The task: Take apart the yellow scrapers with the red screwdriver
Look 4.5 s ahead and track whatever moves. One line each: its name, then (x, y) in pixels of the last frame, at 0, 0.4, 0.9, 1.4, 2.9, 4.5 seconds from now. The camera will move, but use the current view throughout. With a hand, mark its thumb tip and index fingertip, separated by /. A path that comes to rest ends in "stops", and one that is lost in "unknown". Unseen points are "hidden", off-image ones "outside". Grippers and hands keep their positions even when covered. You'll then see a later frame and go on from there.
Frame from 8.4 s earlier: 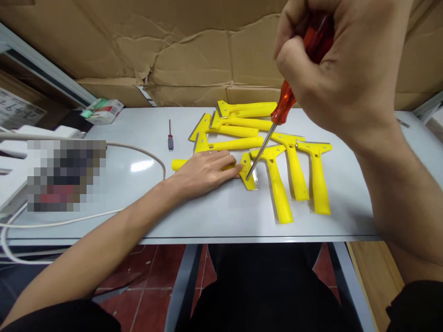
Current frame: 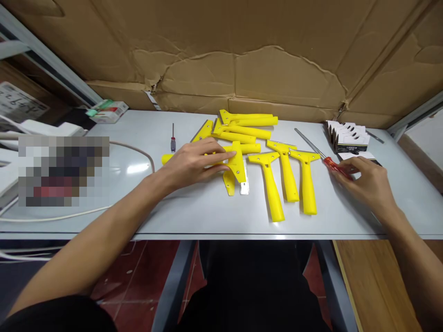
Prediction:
red-handled screwdriver: (335, 151) (327, 165) stops
yellow scraper body: (211, 160) (209, 167) (215, 164) (216, 159) hidden (188, 126)
yellow scraper: (227, 136) (227, 136) (227, 136) (227, 136) (227, 136) (244, 135)
left hand: (228, 169)/(236, 157) (222, 163)/(232, 161) (223, 161)/(229, 151) (224, 167)/(236, 144) unknown

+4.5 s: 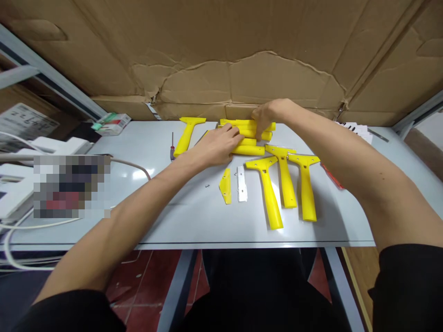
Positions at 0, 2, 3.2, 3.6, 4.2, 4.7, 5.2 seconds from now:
yellow scraper: (237, 148) (220, 150) (218, 148) (215, 152) (210, 148) stops
yellow scraper: (242, 140) (229, 145) (222, 140) (222, 146) (224, 142) stops
yellow scraper: (249, 133) (239, 133) (228, 144) (231, 146) stops
yellow scraper: (248, 125) (253, 132) hidden hidden (239, 133) stops
yellow scraper: hidden (256, 127) hidden hidden (251, 135) stops
left hand: (230, 150)/(240, 142) (229, 135)/(228, 124) (213, 130)/(227, 129) (217, 141)/(232, 133) (210, 154)/(212, 153) (215, 190)/(214, 193) (238, 206)/(243, 203)
right hand: (242, 132)/(259, 123) (242, 131)/(254, 132) unknown

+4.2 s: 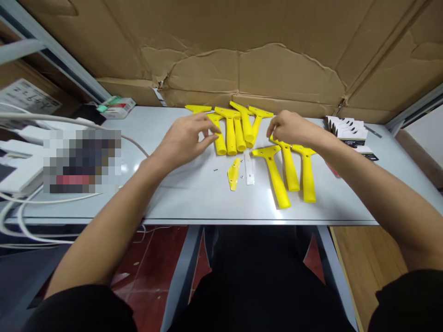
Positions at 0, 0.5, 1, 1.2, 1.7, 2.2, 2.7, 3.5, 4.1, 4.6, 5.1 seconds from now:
yellow clamp plate: (233, 174) (233, 174) (237, 170) (234, 173) (221, 177) (220, 178) stops
left hand: (219, 139)/(220, 139) (225, 171)/(223, 175) (248, 184)/(251, 183) (233, 181)/(237, 174) (222, 174)/(227, 168) (239, 169)/(247, 169) (238, 172)/(243, 171) (241, 172)/(240, 175) (275, 252)/(270, 266) (268, 231)/(280, 235) (257, 201)/(266, 203)
right hand: (272, 133)/(269, 135) (273, 211)/(256, 209) (289, 216)/(273, 208) (309, 224)/(296, 219) (289, 241)/(277, 240) (271, 259)/(263, 263) (264, 260)/(256, 265) (263, 246)/(255, 251) (281, 237)/(266, 256) (347, 210)/(335, 210) (357, 169)/(353, 173)

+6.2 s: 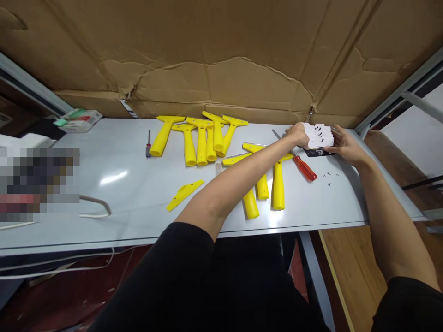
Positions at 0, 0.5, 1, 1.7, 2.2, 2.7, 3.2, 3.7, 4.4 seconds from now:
yellow clamp plate: (184, 194) (184, 194) (184, 194) (184, 194) (190, 192) (171, 181) (177, 168) stops
metal scraper blade: (219, 169) (219, 169) (219, 169) (219, 169) (219, 169) (219, 169) (219, 169) (219, 169) (203, 197)
stack of packaging cards: (318, 137) (310, 136) stops
yellow scraper: (188, 143) (188, 143) (188, 143) (188, 143) (188, 143) (188, 143) (191, 135) (199, 139) (199, 139)
yellow scraper: (201, 140) (201, 140) (201, 140) (201, 140) (201, 140) (201, 140) (204, 134) (213, 139) (213, 139)
yellow scraper: (210, 142) (210, 142) (210, 142) (210, 142) (210, 142) (210, 142) (212, 140) (222, 140) (222, 140)
yellow scraper: (217, 130) (217, 130) (217, 130) (217, 130) (217, 130) (217, 130) (218, 132) (229, 131) (229, 131)
yellow scraper: (229, 133) (229, 133) (229, 133) (229, 133) (229, 133) (229, 133) (231, 132) (239, 132) (239, 132)
right hand: (327, 149)/(334, 125) (312, 146)/(313, 127) (328, 145)/(335, 130) (322, 176)/(321, 170) (321, 174)/(322, 171) (327, 161)/(323, 158) (223, 155)/(220, 136) (248, 151)/(238, 142) (195, 254)/(201, 217)

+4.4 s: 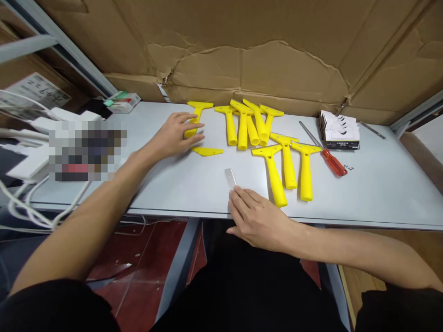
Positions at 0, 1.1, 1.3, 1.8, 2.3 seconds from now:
yellow scraper body: (195, 118) (206, 121) stops
metal scraper blade: (231, 181) (196, 177) (206, 175) (203, 174) (200, 173)
left hand: (205, 137)/(207, 132) (200, 163)/(210, 159) (199, 176)/(208, 173) (222, 175)/(230, 175) (249, 123)/(247, 119)
right hand: (225, 231)/(229, 199) (212, 188)/(211, 188) (252, 175)/(236, 168) (343, 165)/(331, 163) (287, 127)/(277, 120)

